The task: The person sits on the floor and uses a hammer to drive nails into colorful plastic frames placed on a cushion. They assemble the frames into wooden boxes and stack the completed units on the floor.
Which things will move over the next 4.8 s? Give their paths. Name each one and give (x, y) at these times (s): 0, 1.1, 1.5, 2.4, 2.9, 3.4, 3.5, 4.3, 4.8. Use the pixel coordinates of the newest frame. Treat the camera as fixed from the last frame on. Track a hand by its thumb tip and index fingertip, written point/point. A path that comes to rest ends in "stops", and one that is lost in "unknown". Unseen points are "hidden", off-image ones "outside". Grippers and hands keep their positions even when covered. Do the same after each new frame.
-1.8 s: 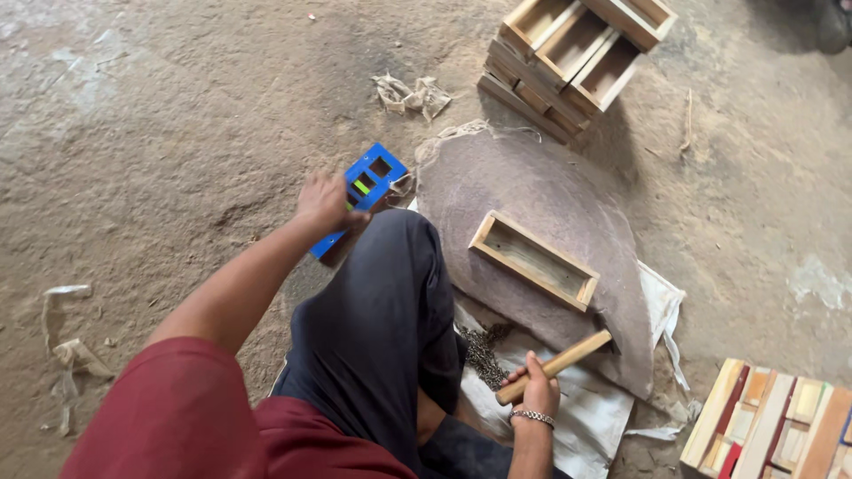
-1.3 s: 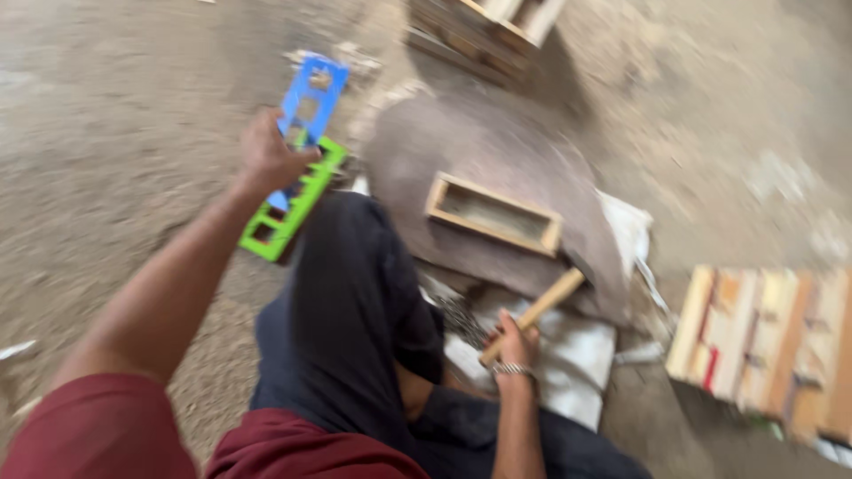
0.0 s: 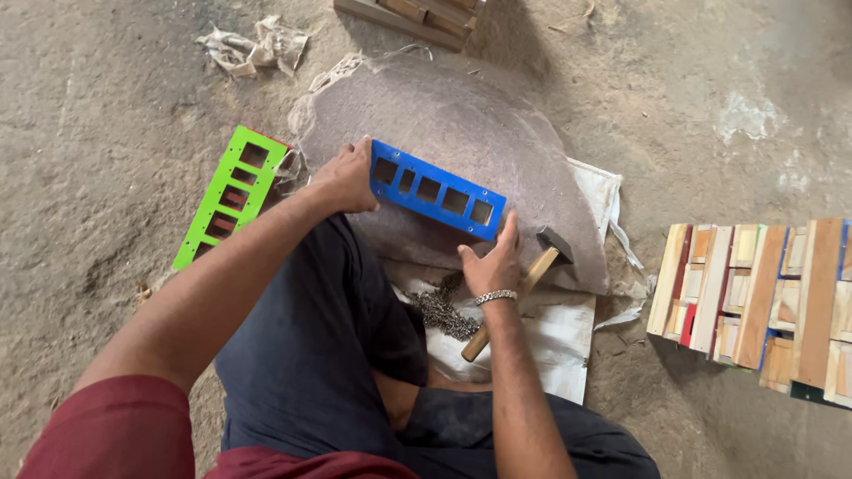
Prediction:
left hand: (375, 204)/(367, 135) (383, 209)/(360, 155) (384, 204)/(365, 186) (443, 324)/(447, 321) (451, 329)/(452, 321) (474, 227)/(476, 223) (475, 202)/(477, 197) (484, 197)/(489, 194) (485, 198)/(488, 194)
right hand: (459, 246)/(515, 208) (468, 242)/(523, 186) (464, 238)/(521, 192) (482, 319)/(505, 311) (484, 318)/(498, 309) (485, 315)/(498, 307) (485, 315)/(497, 306) (518, 309)/(513, 297) (493, 319)/(524, 297)

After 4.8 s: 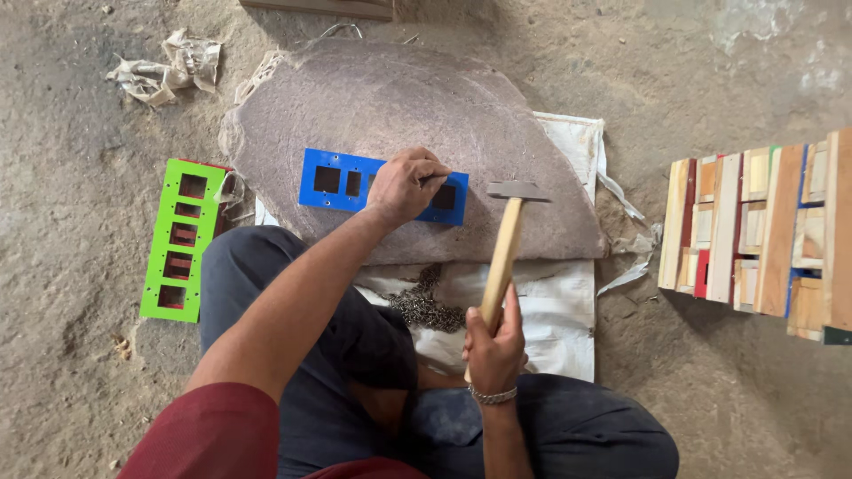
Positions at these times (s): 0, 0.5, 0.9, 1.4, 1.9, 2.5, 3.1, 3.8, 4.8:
wooden-handled hammer: (503, 261) (480, 250) (473, 239) (482, 232) (686, 164) (534, 232) (487, 231) (517, 283) (520, 289)
blue plastic frame: (382, 188) (382, 188) (382, 188) (382, 188) (382, 188) (382, 188) (382, 188) (383, 186) (411, 183)
open wooden box: (382, 190) (382, 190) (382, 190) (382, 190) (382, 190) (382, 190) (382, 190) (383, 189) (412, 186)
left hand: (443, 178)/(445, 173) (441, 176)/(446, 153) (441, 175)/(439, 140) (440, 176)/(435, 137) (426, 170)/(424, 127) (422, 169)/(423, 138) (421, 169)/(423, 140) (319, 209)/(337, 135) (430, 311)/(429, 309)
right hand: (471, 309)/(505, 279) (463, 304)/(494, 265) (462, 292)/(487, 249) (465, 292)/(493, 253) (553, 302)/(618, 266) (478, 278)/(511, 257) (467, 286)/(496, 253) (500, 304)/(522, 278) (508, 305)/(523, 280)

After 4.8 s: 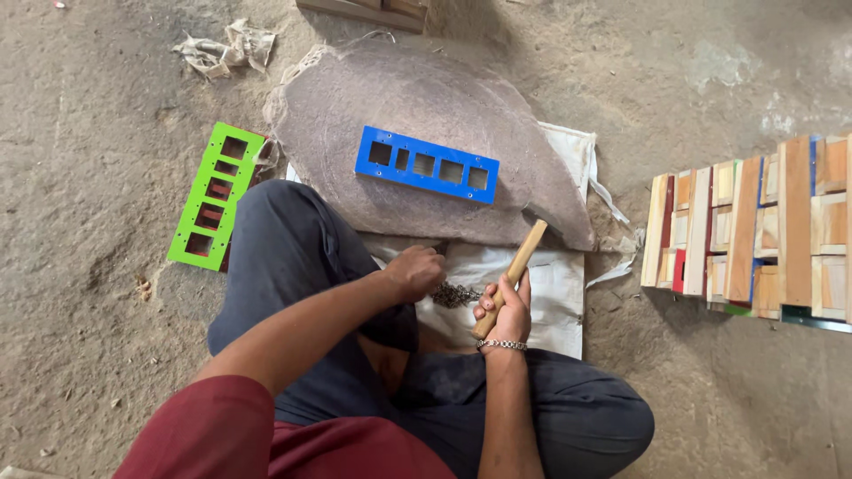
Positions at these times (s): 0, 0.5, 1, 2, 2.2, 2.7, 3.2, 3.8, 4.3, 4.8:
wooden-handled hammer: (516, 266) (515, 268) (516, 262) (431, 192) (424, 186) (418, 172) (412, 175) (417, 165) (398, 170) (420, 174)
left hand: (432, 286)/(431, 285) (407, 170)/(421, 166) (385, 134)/(390, 129) (392, 137)/(398, 137) (389, 135)/(395, 115) (385, 135)/(381, 96) (385, 135)/(376, 95) (379, 133)/(373, 91) (372, 124)/(369, 93) (374, 127)/(371, 98)
right hand: (505, 277)/(519, 260) (504, 277)/(520, 261) (497, 276)/(521, 261) (416, 240)/(442, 204) (414, 233)/(437, 197) (409, 220)/(428, 181) (410, 222)/(428, 182) (415, 213)/(438, 173) (404, 212)/(422, 178) (415, 220)/(431, 184)

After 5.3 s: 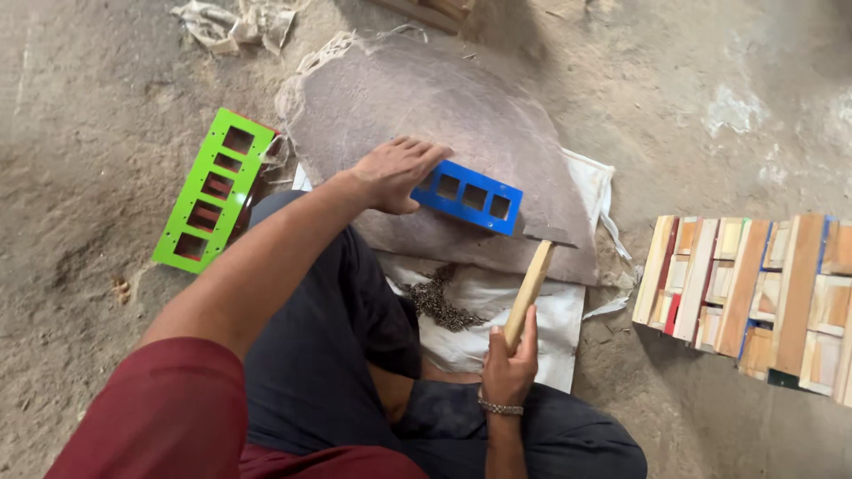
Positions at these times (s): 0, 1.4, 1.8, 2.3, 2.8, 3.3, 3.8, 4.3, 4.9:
wooden-handled hammer: (528, 290) (514, 290) (492, 274) (499, 291) (500, 291) (499, 285) (495, 265) (493, 244) (491, 242)
blue plastic frame: (451, 188) (406, 186) stops
open wooden box: (451, 190) (405, 189) stops
left hand: (417, 204)/(450, 146) (451, 272)/(457, 239) (430, 304)/(435, 301) (458, 299)/(455, 292) (454, 179)/(455, 171) (462, 184)/(464, 180) (461, 186)/(463, 183) (459, 185)/(461, 154) (458, 183)/(458, 148)
right hand: (494, 327)/(532, 304) (484, 317)/(520, 301) (469, 309)/(501, 283) (475, 315)/(507, 292) (475, 316)/(506, 293) (473, 313)/(505, 291) (474, 310)/(506, 284) (471, 288)/(501, 257) (473, 288)/(502, 256)

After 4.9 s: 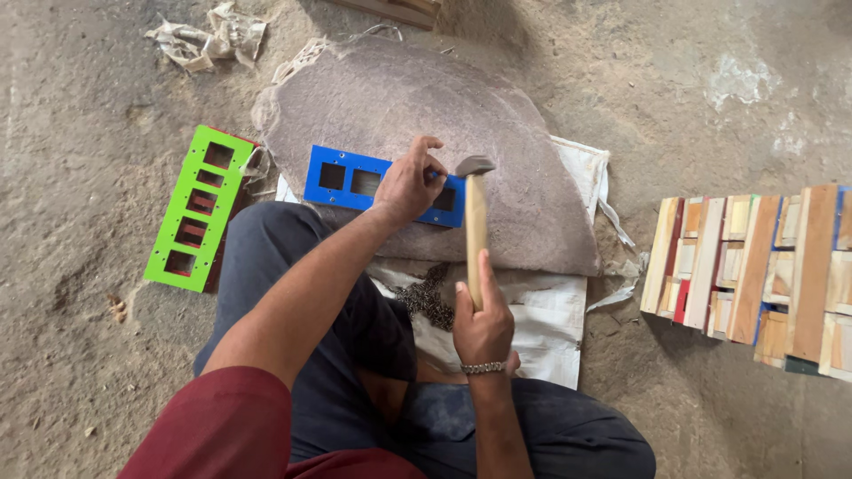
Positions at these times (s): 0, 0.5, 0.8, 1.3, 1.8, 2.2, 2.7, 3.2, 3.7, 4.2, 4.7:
wooden-handled hammer: (475, 237) (504, 220) (701, 390) (500, 238) (495, 286) (516, 300) (515, 302) (529, 294) (442, 271) (468, 269) (517, 294)
blue plastic frame: (385, 186) (385, 186) (385, 186) (385, 186) (385, 186) (385, 187) (454, 201) (462, 238) (466, 237) (467, 237) (431, 207)
open wooden box: (385, 189) (385, 189) (385, 189) (385, 189) (385, 189) (385, 190) (454, 204) (470, 220) (473, 219) (472, 217) (431, 210)
left hand: (440, 179)/(437, 143) (434, 176)/(433, 138) (427, 172)/(429, 139) (427, 171)/(428, 143) (427, 163)/(430, 134) (335, 209)/(370, 134) (396, 222)/(412, 151) (415, 220)/(413, 183) (420, 216)/(410, 149) (418, 219)/(412, 141) (428, 257)/(424, 230)
right hand: (460, 285)/(487, 250) (486, 282)/(524, 249) (551, 322)/(607, 330) (466, 280)/(497, 259) (467, 321)/(506, 291) (497, 312)/(520, 292) (497, 314)/(518, 293) (486, 333)/(531, 310) (435, 325)/(459, 282) (454, 328)/(482, 288) (490, 318)/(527, 293)

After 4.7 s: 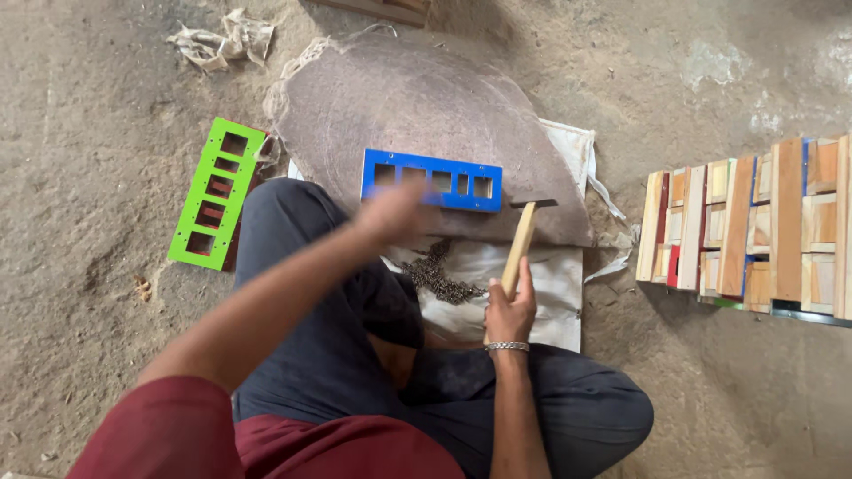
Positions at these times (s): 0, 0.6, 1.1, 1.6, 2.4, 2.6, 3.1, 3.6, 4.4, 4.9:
wooden-handled hammer: (515, 258) (503, 248) (509, 257) (508, 256) (437, 216) (427, 210) (420, 205) (422, 199) (628, 264) (455, 186)
left hand: (430, 229)/(426, 205) (442, 291)/(442, 287) (409, 171)/(406, 167) (387, 151)/(394, 148) (390, 156)/(396, 150) (388, 157)/(390, 127) (386, 156)/(377, 116) (387, 155)/(375, 117) (371, 145)/(367, 118) (372, 145)/(368, 121)
right hand: (492, 281)/(525, 258) (479, 281)/(510, 256) (484, 281)/(518, 258) (484, 281)/(517, 258) (428, 268)/(450, 231) (420, 259)/(439, 220) (416, 252)/(431, 213) (418, 250)/(434, 212) (504, 263)/(567, 240) (425, 239)/(447, 207)

